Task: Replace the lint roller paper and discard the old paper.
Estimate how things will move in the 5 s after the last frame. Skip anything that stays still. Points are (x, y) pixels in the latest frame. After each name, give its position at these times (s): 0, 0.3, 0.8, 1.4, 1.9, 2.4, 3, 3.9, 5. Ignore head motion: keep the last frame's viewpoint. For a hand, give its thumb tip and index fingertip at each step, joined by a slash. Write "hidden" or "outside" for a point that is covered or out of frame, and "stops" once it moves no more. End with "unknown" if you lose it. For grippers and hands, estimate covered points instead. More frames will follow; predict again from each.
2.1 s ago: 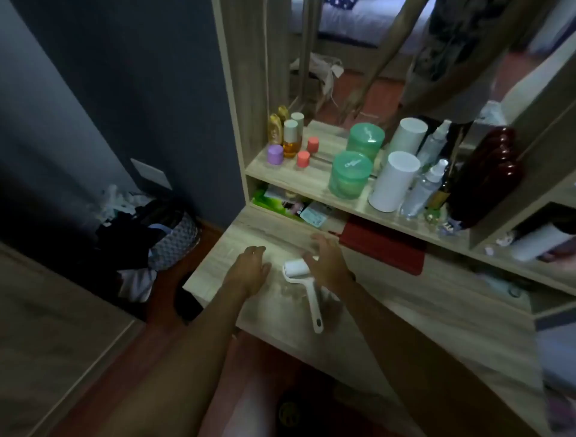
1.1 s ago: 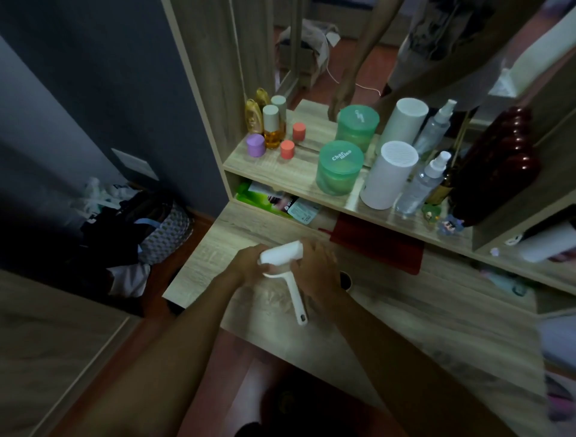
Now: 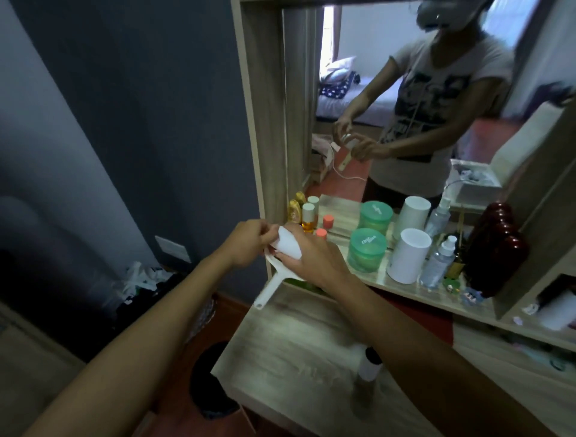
white lint roller handle: (279, 276) (271, 257) (262, 241) (280, 275) (293, 332) stops
white lint paper roll: (287, 242) (275, 224) (278, 206) (314, 212) (326, 252) (316, 265) (292, 273) (322, 290) (272, 286)
small white end cap: hidden hidden hidden (321, 242) (341, 279) (326, 286) hidden hidden (257, 350)
left hand: (278, 225)/(274, 240) (267, 206)/(260, 225) (266, 186)/(270, 201) (256, 249)/(263, 260) (275, 314)/(279, 333) (277, 319)/(268, 321) (263, 271)/(288, 280) (257, 331)/(259, 330) (259, 275)/(251, 279)
right hand: (276, 250)/(283, 222) (264, 229)/(267, 198) (266, 213)/(276, 187) (306, 195)/(303, 204) (320, 232)/(316, 241) (306, 244)/(310, 252) (281, 253)/(307, 254) (322, 264)/(326, 274) (279, 272)/(277, 281)

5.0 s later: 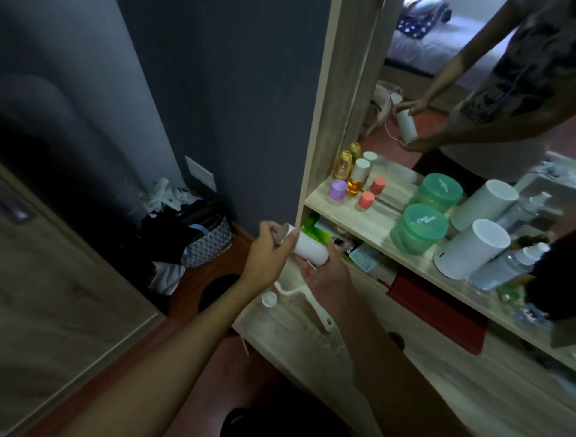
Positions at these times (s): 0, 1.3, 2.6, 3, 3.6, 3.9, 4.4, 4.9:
white lint paper roll: (304, 245) (267, 263) (145, 261) (187, 284) (224, 306) (233, 304) (232, 317) (232, 317)
left hand: (294, 230)/(282, 232) (257, 254)/(252, 245) (123, 256)/(130, 243) unknown
right hand: (317, 232)/(309, 240) (297, 310)/(295, 305) (158, 258)/(185, 244) unknown

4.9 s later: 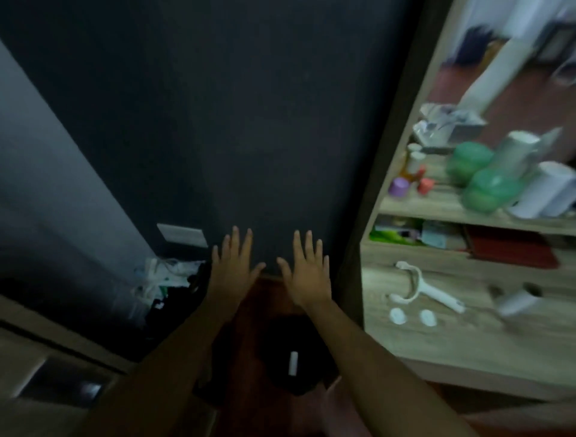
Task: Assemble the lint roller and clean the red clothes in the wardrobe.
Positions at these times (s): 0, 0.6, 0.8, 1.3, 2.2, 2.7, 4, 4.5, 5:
white lint paper roll: (519, 300) (519, 300) (515, 301) (505, 304) (464, 260) (487, 205) (493, 183) (425, 229) (403, 244)
small white end cap: (398, 316) (398, 316) (398, 316) (398, 316) (399, 316) (444, 211) hidden hidden hidden
small white end cap: (428, 318) (428, 318) (428, 318) (428, 318) (428, 318) (428, 318) (428, 318) (428, 318) (424, 307)
left hand: (264, 261)/(247, 231) (445, 209)/(425, 169) (464, 227)/(440, 191) (452, 255)/(429, 222) (408, 319)/(389, 303) (451, 209)/(458, 205) (491, 159)/(462, 166) (416, 208)/(420, 221) (394, 232)/(398, 242)
right hand: (280, 256)/(299, 230) (464, 217)/(481, 179) (492, 246)/(498, 211) (521, 301)/(506, 288) (479, 261)/(472, 250) (505, 206)/(504, 191) (526, 176)/(515, 164) (449, 290)/(437, 289) (433, 300)/(427, 290)

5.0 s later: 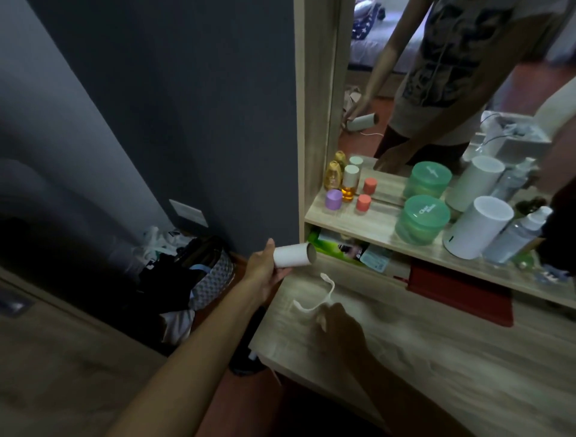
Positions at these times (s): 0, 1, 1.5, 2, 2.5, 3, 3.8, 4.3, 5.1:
white lint roller handle: (325, 302) (325, 302) (325, 302) (321, 299) (320, 248) (321, 223) (323, 239) (330, 232) (337, 237)
white lint paper roll: (293, 255) (306, 245) (297, 252) (269, 246) (264, 239) (287, 216) (301, 220) (301, 220) (309, 232)
left hand: (274, 241)/(281, 252) (287, 234)/(300, 251) (308, 247)/(311, 224) (255, 226)/(270, 241) (248, 219)/(275, 237) (274, 196)/(305, 214) (297, 194)/(305, 197) (297, 195)/(307, 188) (310, 198)/(313, 172)
right hand: (320, 319)/(324, 308) (326, 234)/(323, 216) (317, 226)/(308, 228) (317, 294)/(323, 293) (311, 248)/(322, 213) (315, 218)/(319, 172) (307, 180)/(302, 184) (306, 177)/(301, 196) (299, 181)/(293, 201)

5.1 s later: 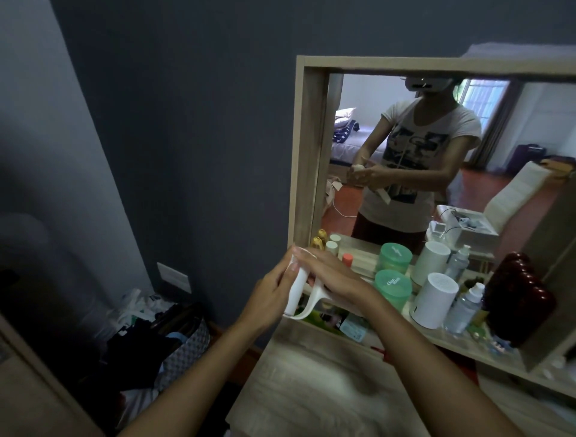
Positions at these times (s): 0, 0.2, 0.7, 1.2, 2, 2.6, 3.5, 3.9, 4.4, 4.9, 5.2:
white lint roller handle: (318, 291) (317, 291) (278, 268) (91, 248) outside outside outside outside outside outside outside
white lint paper roll: (296, 288) (296, 282) (259, 244) (79, 223) outside outside outside outside outside outside outside
wooden sliding wardrobe door: (32, 392) (32, 392) (32, 392) (32, 392) outside outside hidden hidden hidden hidden hidden
left hand: (298, 262)/(301, 243) (297, 256)/(303, 238) (262, 227)/(262, 209) outside outside outside outside unknown
right hand: (292, 248)/(285, 264) (288, 253)/(285, 257) (266, 289)/(274, 288) (91, 262)/(104, 275) (2, 270)/(5, 280) outside outside outside outside outside outside

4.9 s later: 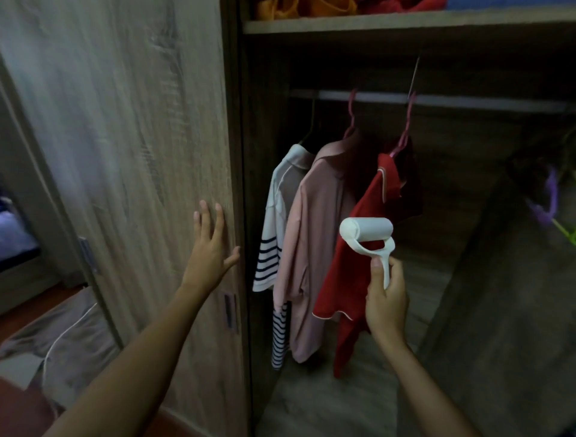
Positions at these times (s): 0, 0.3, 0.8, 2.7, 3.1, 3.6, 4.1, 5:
white lint roller handle: (383, 255) (403, 244) (423, 218) (380, 231) (366, 242) (380, 224) (333, 291) (340, 312)
white lint paper roll: (368, 229) (388, 221) (410, 194) (373, 213) (360, 228) (380, 201) (323, 272) (326, 297)
wooden sliding wardrobe door: (140, 207) (138, 204) (149, 181) stops
red polo shirt: (356, 261) (356, 261) (357, 251) (339, 234) (332, 236) (331, 234) (348, 230) (352, 231)
pink plastic hanger: (401, 144) (401, 144) (402, 142) (388, 137) (387, 137) (388, 138) (389, 139) (393, 141)
left hand: (241, 248)/(213, 207) (238, 247)/(216, 208) (312, 244)/(313, 250) (270, 261)/(287, 192) (261, 283)/(274, 213) (279, 281)/(285, 209) (294, 278)/(292, 215) (292, 289)/(296, 211)
right hand: (377, 259)/(371, 265) (396, 249)/(389, 254) (418, 222)/(410, 227) (380, 237)/(380, 234) (368, 246)/(367, 246) (379, 230)/(384, 227) (335, 296)/(334, 293) (340, 317)/(341, 312)

